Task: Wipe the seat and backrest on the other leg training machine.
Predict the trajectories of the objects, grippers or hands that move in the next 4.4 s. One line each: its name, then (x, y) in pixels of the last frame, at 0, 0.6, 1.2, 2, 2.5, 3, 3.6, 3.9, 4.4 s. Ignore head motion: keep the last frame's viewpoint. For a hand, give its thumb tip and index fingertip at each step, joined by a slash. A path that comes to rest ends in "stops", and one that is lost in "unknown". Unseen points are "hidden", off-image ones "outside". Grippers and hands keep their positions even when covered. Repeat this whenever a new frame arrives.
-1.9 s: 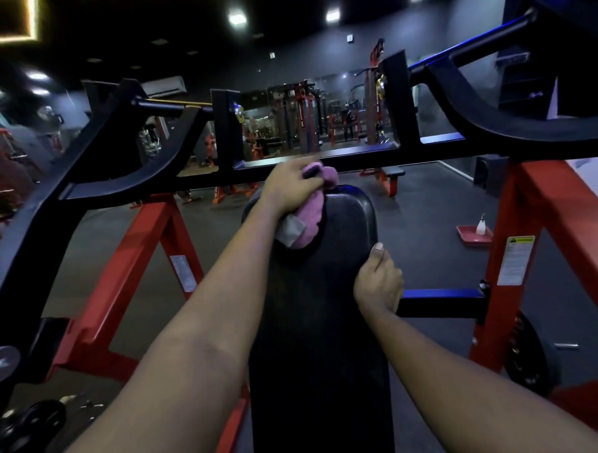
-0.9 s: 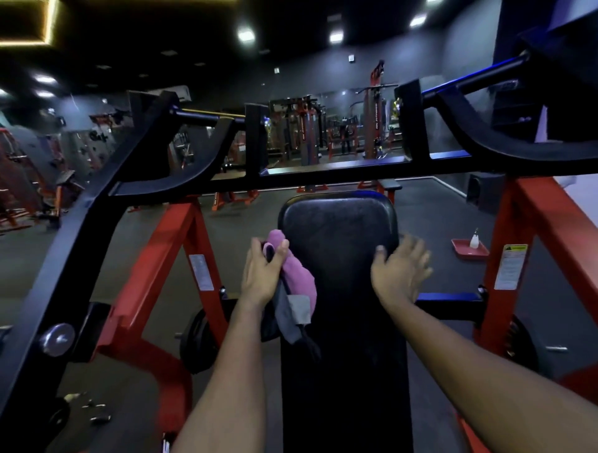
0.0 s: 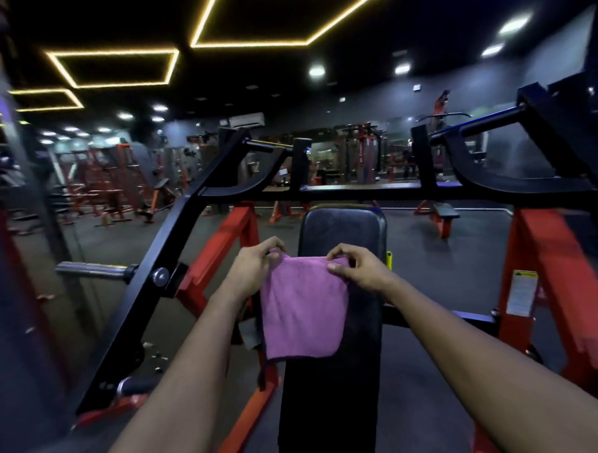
pink cleaning cloth: (304, 306) (219, 395) outside outside outside hidden hidden hidden hidden
left hand: (275, 256)/(283, 255) (174, 363)/(152, 363) outside unknown
right hand: (326, 268)/(325, 262) (257, 313)/(258, 315) outside (100, 448)/outside outside outside outside outside unknown

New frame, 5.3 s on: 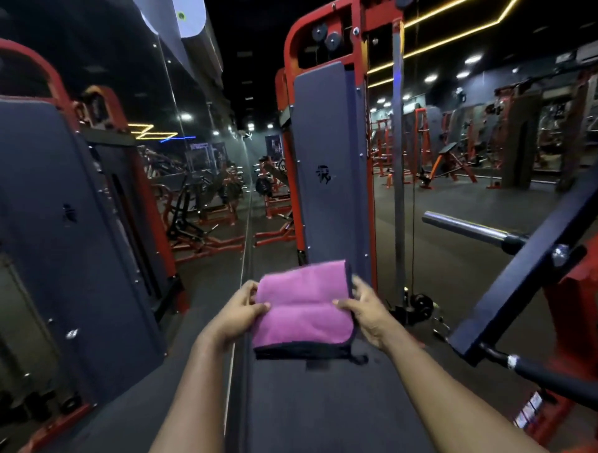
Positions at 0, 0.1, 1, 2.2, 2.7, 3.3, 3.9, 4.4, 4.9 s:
pink cleaning cloth: (304, 310) (306, 288) (329, 231) (464, 202) (488, 186) (464, 175) (447, 167) (428, 164) (411, 161)
left hand: (267, 308)/(265, 299) (268, 291)/(269, 279) (323, 210)/(324, 216) (463, 188)/(460, 197) (478, 177)/(476, 184) (455, 168)/(452, 174) (439, 162)/(437, 166) (422, 160)/(420, 164) (406, 157)/(404, 161)
right hand: (330, 310)/(331, 284) (336, 279)/(332, 261) (326, 222)/(329, 227) (464, 200)/(473, 203) (491, 183)/(499, 186) (467, 172)/(472, 173) (449, 165)/(453, 167) (430, 161)/(433, 162) (412, 159)/(414, 160)

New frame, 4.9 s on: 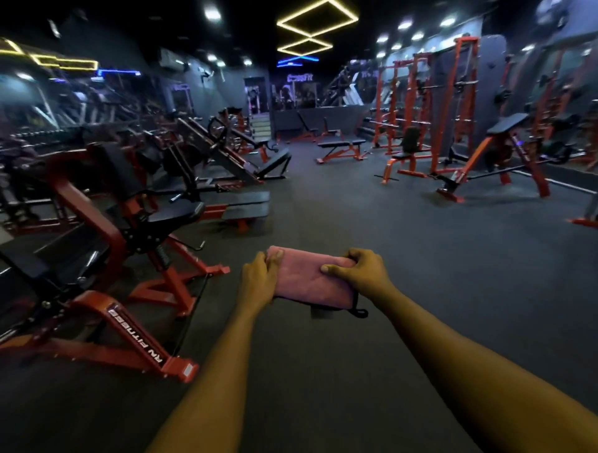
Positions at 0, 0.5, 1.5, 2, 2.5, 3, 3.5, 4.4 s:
pink cleaning cloth: (310, 278) (275, 201) (219, 187) (202, 195) (198, 202) (189, 212) stops
left hand: (279, 248)/(271, 266) (256, 188)/(252, 199) (204, 183)/(202, 193) (189, 189)/(187, 200) (190, 196)/(187, 202) (181, 206)/(174, 212) stops
right hand: (321, 268)/(343, 272) (280, 194)/(292, 195) (221, 181)/(225, 180) (202, 191)/(202, 191) (193, 197)/(194, 196) (179, 204)/(177, 217) (182, 196)/(180, 209) (183, 203)/(179, 208)

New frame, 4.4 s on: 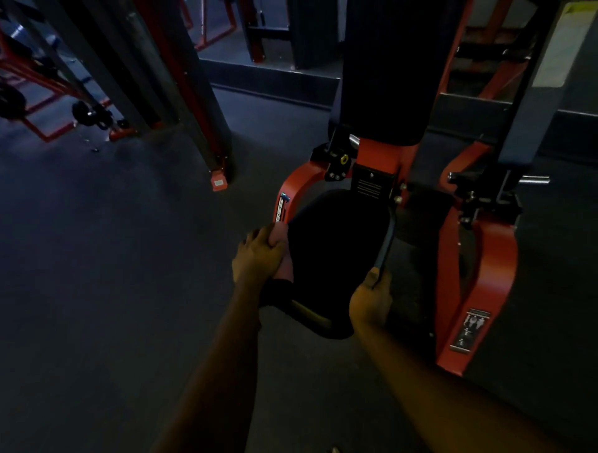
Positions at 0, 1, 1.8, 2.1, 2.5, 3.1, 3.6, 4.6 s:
pink cleaning cloth: (274, 260) (276, 258) (262, 263) (290, 257) (298, 265) (331, 301) (340, 313) (336, 289)
left hand: (279, 241)/(272, 226) (288, 245)/(293, 223) (271, 269)/(300, 249) (300, 262)/(328, 245) (309, 277)/(343, 263) (335, 318)/(372, 322) (342, 331)/(375, 339) (339, 299)/(370, 303)
right hand: (377, 270)/(382, 265) (382, 293)/(376, 297) (365, 323)/(364, 321) (364, 325)/(357, 316) (354, 333)/(346, 312) (312, 331)/(335, 336) (316, 328)/(340, 337) (316, 335)/(336, 344)

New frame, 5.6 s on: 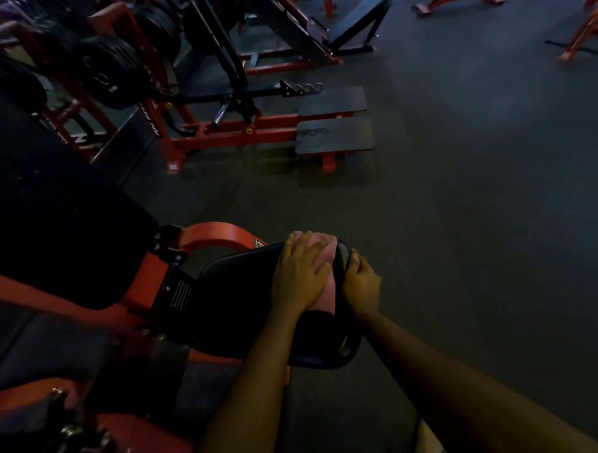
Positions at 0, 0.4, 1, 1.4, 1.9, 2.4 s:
pink cleaning cloth: (314, 274) (296, 259) (291, 278) (286, 287) (297, 302) (286, 328)
left hand: (326, 262)/(322, 237) (302, 244)/(297, 227) (299, 267)/(295, 242) (291, 275)/(285, 249) (278, 273)/(280, 257) (197, 354)/(192, 341)
right hand: (356, 255)/(353, 250) (343, 254)/(347, 239) (341, 254)/(349, 238) (341, 256)/(349, 239) (339, 257)/(343, 241) (268, 363)/(243, 316)

